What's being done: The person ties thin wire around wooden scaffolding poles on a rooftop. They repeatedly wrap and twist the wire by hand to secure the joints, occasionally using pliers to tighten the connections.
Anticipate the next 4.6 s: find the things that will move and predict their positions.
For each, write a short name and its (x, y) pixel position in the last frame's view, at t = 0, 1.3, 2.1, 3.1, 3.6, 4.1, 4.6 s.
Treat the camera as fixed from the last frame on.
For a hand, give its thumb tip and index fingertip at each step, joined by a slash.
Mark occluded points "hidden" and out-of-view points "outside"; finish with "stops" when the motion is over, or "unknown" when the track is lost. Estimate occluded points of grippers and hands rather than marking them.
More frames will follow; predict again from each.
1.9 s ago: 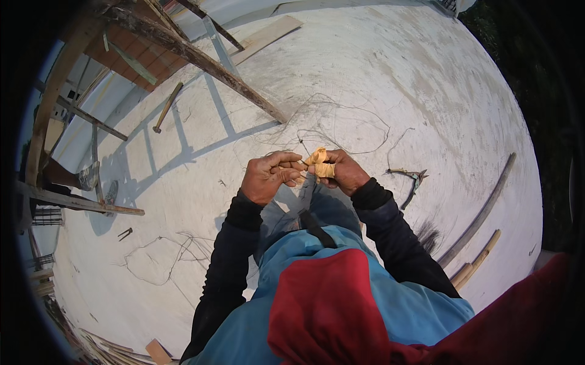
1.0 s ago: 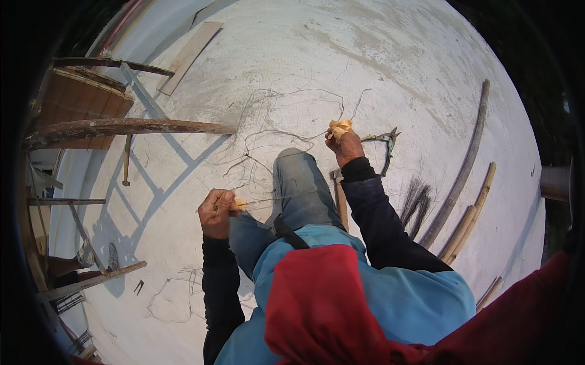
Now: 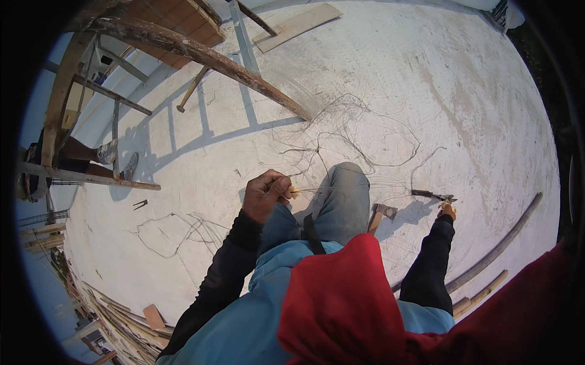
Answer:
green-handled tin snips: (441, 197) (311, 95) (371, 137) (318, 161) (356, 160) (435, 197) (397, 223)
long thin tie wire: (313, 190) (322, 170) (303, 150) (280, 162) (290, 159) (231, 140) (253, 142)
left hand: (284, 178)/(287, 184) (289, 131)/(304, 130) (267, 125)/(284, 127) (242, 132)/(257, 128) (254, 135)/(262, 130) (168, 132)/(176, 123) (200, 115)/(212, 107)
right hand: (443, 201)/(443, 204) (313, 183)/(326, 151) (321, 191)/(336, 131) (318, 209)/(323, 190) (341, 194)/(346, 182) (425, 201)/(424, 204) (487, 210)/(497, 212)

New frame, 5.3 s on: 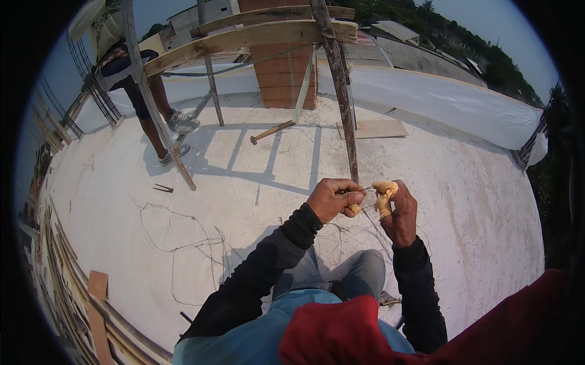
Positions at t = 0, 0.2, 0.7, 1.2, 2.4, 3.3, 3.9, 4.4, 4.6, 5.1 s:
long thin tie wire: (367, 208) (366, 206) (361, 206) (359, 209) (368, 216) (367, 223) (367, 236) (358, 222) (357, 232) (361, 229)
left hand: (362, 194)/(362, 193) (359, 193)/(361, 193) (358, 192)/(358, 195) (359, 199)/(357, 198) (365, 212)/(363, 218) (360, 215)/(362, 231) (355, 224)/(351, 227) (356, 223)/(352, 229) (353, 234)/(349, 237) (354, 223)/(352, 235)
right hand: (377, 200)/(379, 188) (374, 210)/(373, 198) (366, 217)/(367, 198) (365, 216)/(366, 207) (374, 222)/(376, 210) (371, 234)/(374, 218) (375, 231)/(382, 217) (365, 241)/(366, 222) (360, 249)/(358, 235) (367, 245)/(370, 229)

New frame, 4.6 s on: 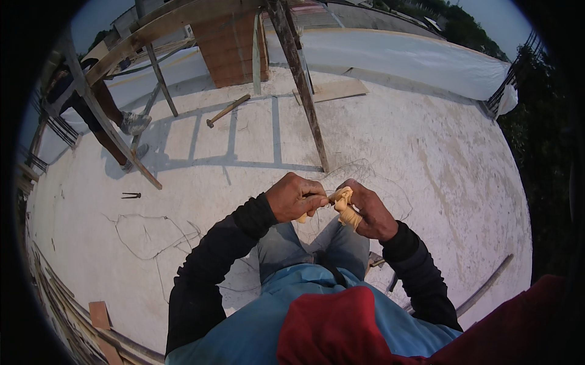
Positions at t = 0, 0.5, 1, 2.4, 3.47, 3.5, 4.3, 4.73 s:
long thin tie wire: (330, 199) (334, 196) (340, 200) (330, 204) (334, 199) (339, 198) (328, 227) (317, 216)
left hand: (327, 202)/(323, 206) (326, 190)/(326, 203) (334, 202)/(331, 202) (321, 204)/(330, 198) (314, 193)/(319, 191) (310, 187)/(314, 185) (311, 226)/(310, 223) (305, 222)/(305, 221)
right hand: (338, 216)/(333, 202) (344, 212)/(343, 194) (355, 192)/(346, 200) (336, 215)/(334, 211) (342, 210)/(340, 214) (346, 209)/(345, 212) (342, 232)/(345, 230) (325, 230)/(331, 220)

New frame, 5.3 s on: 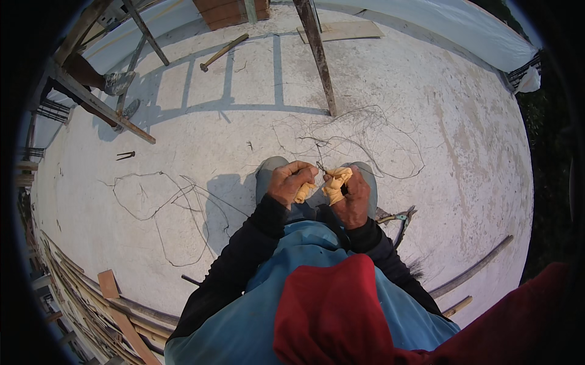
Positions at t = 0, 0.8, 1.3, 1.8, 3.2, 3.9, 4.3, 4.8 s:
long thin tie wire: (322, 169) (322, 176) (322, 179) (327, 181) (333, 185) (332, 188) (331, 190) (333, 183)
left hand: (313, 169)/(316, 173) (311, 171)/(323, 166) (310, 170)/(315, 170) (308, 166)/(320, 175) (329, 184)/(330, 189) (327, 187)/(330, 192) (327, 196)/(327, 196) (329, 188)/(323, 181)
right hand: (328, 180)/(337, 173) (329, 189)/(330, 178) (328, 190)/(330, 179) (340, 193)/(337, 181) (339, 193)/(336, 176) (346, 205)/(341, 183) (345, 206)/(337, 187) (348, 199)/(346, 183)

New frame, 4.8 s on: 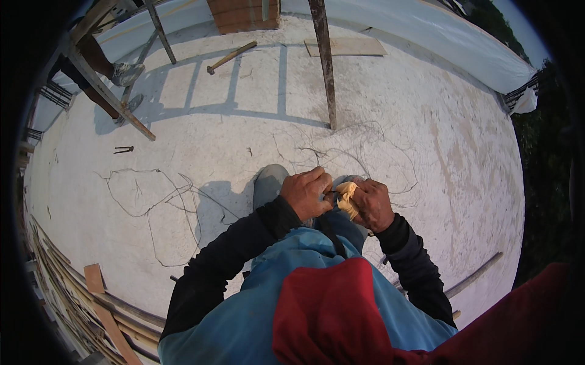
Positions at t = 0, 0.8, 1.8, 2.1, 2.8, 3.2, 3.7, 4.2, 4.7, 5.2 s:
long thin tie wire: (333, 192) (339, 183) (338, 191) (337, 198) (337, 192) (340, 181) (345, 185) stops
left hand: (328, 196)/(324, 189) (332, 185)/(337, 187) (329, 185)/(334, 194) (334, 190)/(334, 202) (329, 197)/(326, 192) (333, 174)/(333, 191) (339, 180)/(348, 190) (339, 190)/(344, 178) (330, 174)/(341, 190) (339, 193)/(339, 184)
right hand: (346, 208)/(345, 192) (350, 204)/(349, 184) (355, 205)/(349, 190) (361, 212)/(353, 194) (352, 212)/(350, 195) (358, 198)/(353, 177) (358, 205)/(354, 184) (353, 201)/(353, 185) (354, 203)/(352, 184) (353, 198)/(351, 183)

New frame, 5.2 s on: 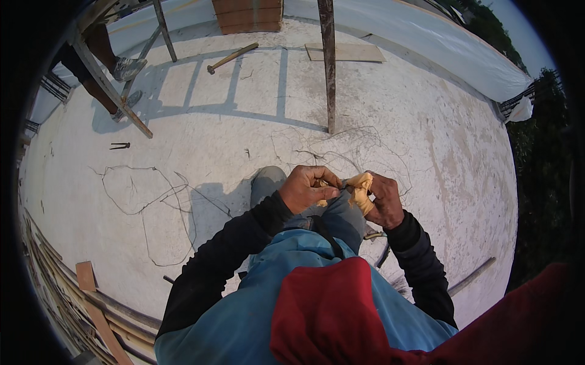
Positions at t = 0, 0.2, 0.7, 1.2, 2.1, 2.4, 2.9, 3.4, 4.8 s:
long thin tie wire: (346, 187) (342, 184) (341, 189) (344, 194) (337, 186) (337, 188) (322, 194) (319, 180) (293, 75)
left hand: (339, 195)/(339, 186) (334, 192)/(332, 186) (332, 186)/(338, 180) (339, 197)/(338, 200) (330, 191)/(330, 187) (326, 192)/(326, 188) (298, 184)/(296, 180) (291, 156)/(288, 153) (219, 51)/(219, 40)
right hand: (352, 200)/(351, 185) (350, 196)/(350, 185) (353, 196)/(354, 188) (351, 209)/(352, 194) (351, 193)/(348, 183) (356, 186)/(352, 181) (344, 207)/(351, 194) (374, 235)/(377, 235) (369, 231)/(365, 233)

